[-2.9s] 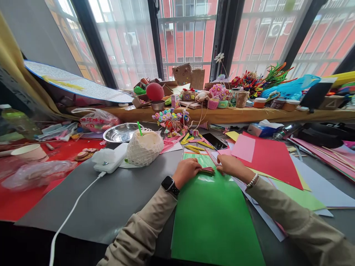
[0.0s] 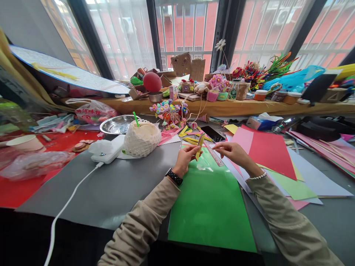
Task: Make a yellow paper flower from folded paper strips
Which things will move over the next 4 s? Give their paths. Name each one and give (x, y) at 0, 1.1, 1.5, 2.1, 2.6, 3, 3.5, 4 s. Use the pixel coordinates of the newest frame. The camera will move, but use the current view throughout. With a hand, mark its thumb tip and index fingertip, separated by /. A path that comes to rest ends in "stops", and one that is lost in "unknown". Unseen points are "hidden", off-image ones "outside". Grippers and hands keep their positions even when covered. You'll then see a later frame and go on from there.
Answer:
bundle of folded yellow paper strips: (199, 147) (199, 147) (200, 148) (212, 169) (211, 165) (205, 156) (205, 154) (202, 149)
left hand: (202, 148)/(200, 148) (200, 147)/(199, 147) (200, 148)/(200, 148) (211, 169)/(211, 170) (211, 166)/(212, 168) (204, 157)/(207, 157) (204, 156)/(206, 156) (201, 152)/(201, 151)
right hand: (215, 150)/(212, 150) (218, 153)/(214, 154) (219, 155)/(215, 156) (216, 156)/(219, 158) (207, 146)/(205, 147) (201, 137)/(199, 138) (196, 135)/(196, 138) (207, 144)/(211, 139)

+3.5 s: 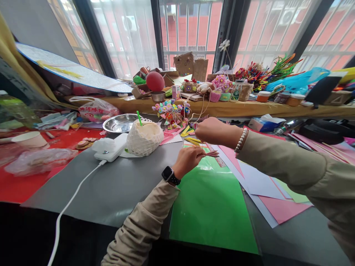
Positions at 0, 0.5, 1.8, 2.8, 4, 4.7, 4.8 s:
bundle of folded yellow paper strips: (207, 154) (204, 149) (206, 152) (206, 153) (196, 142) (199, 145) (199, 145)
left hand: (206, 157)/(208, 156) (203, 152)/(204, 152) (207, 155)/(201, 139) (208, 155)/(206, 152) (195, 145)/(192, 142) (201, 144)/(190, 143) (201, 144)/(190, 143)
right hand: (199, 136)/(199, 138) (210, 145)/(214, 139) (210, 151)/(212, 151) (208, 151)/(211, 152) (205, 148)/(204, 150) (209, 146)/(208, 147) (209, 146)/(208, 146)

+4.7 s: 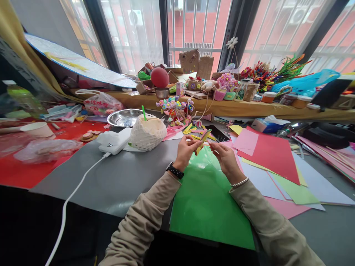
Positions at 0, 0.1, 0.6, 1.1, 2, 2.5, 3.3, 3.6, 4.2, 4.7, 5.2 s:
bundle of folded yellow paper strips: (202, 142) (202, 142) (202, 143) (202, 145) (207, 150) (207, 151) (205, 154) (207, 164) (203, 152) (201, 145) (199, 140)
thin white string: (207, 145) (207, 145) hidden hidden hidden hidden hidden hidden hidden (215, 158) (206, 144)
left hand: (203, 141)/(193, 140) (204, 141)/(193, 140) (204, 143)/(193, 140) (203, 145)/(194, 143) (206, 152)/(207, 146) (205, 150)/(207, 141) (203, 153)/(208, 146) (207, 165)/(210, 153) (202, 156)/(203, 146) (197, 148)/(197, 139) (200, 143)/(190, 137)
right hand: (211, 144)/(210, 144) (212, 144)/(210, 144) (211, 144)/(210, 145) (208, 150)/(208, 151) (211, 153)/(206, 154) (209, 153)/(207, 156) (209, 156)/(207, 159) (209, 162)/(208, 165) (202, 149)/(202, 152) (206, 148)/(204, 150) (206, 146)/(204, 147)

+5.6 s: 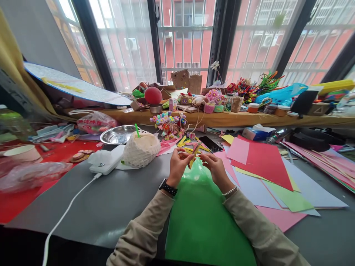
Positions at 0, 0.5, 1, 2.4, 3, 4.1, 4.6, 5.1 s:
bundle of folded yellow paper strips: (194, 155) (193, 157) (193, 158) (198, 167) (202, 177) (201, 167) (195, 154) (193, 155)
thin white string: hidden hidden hidden hidden hidden (209, 167) (214, 163) (200, 156)
left hand: (194, 155)/(184, 151) (194, 155)/(183, 153) (194, 157)/(183, 155) (198, 165)/(199, 166) (201, 177)/(203, 168) (199, 169)/(197, 161) (194, 157)/(185, 154) (194, 155)/(182, 155)
right hand: (202, 156)/(200, 156) (200, 157)/(198, 158) (200, 159)/(198, 161) (200, 167)/(196, 163) (201, 174)/(197, 163) (201, 162)/(203, 165) (201, 160)/(201, 163) (203, 157)/(204, 160)

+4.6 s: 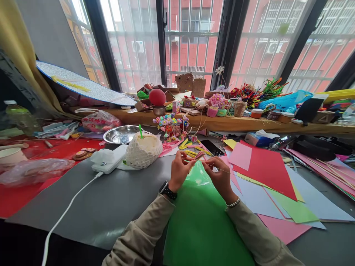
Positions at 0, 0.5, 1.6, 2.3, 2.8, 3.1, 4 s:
bundle of folded yellow paper strips: (197, 157) (195, 158) (195, 162) (206, 185) (204, 175) (203, 173) (201, 171)
thin white string: (216, 167) (202, 160) hidden (220, 187) hidden hidden hidden
left hand: (197, 160)/(187, 157) (196, 159)/(184, 157) (196, 160)/(187, 161) (205, 186)/(199, 174) (204, 177)/(200, 170) (204, 176)/(199, 164) (202, 173)/(199, 165)
right hand: (203, 163)/(203, 166) (206, 160)/(206, 164) (202, 164)/(202, 167) (204, 178)/(205, 178) (203, 170)/(204, 170) (202, 168)/(203, 170) (202, 168)/(200, 170)

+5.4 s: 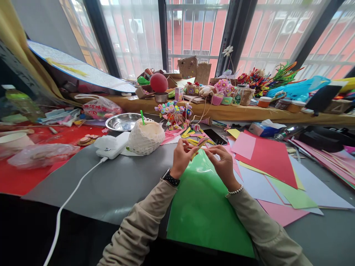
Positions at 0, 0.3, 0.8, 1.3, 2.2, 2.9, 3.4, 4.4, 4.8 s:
bundle of folded yellow paper strips: (197, 148) (198, 148) (197, 148) (199, 149) (201, 149) (203, 148) (201, 148) (207, 152) (211, 163)
left hand: (199, 147)/(188, 145) (199, 147)/(187, 145) (198, 146)/(188, 148) (199, 148)/(192, 150) (201, 149)/(197, 149) (202, 152)/(206, 151) (200, 148)/(202, 152) (203, 152)/(202, 156) (207, 161)/(206, 163)
right hand: (207, 152)/(204, 152) (208, 150)/(206, 150) (206, 152)/(203, 152) (205, 152)/(203, 153) (207, 151)/(206, 151) (210, 150)/(209, 149) (207, 151)/(206, 150) (207, 154)/(206, 153) (210, 155)/(210, 159)

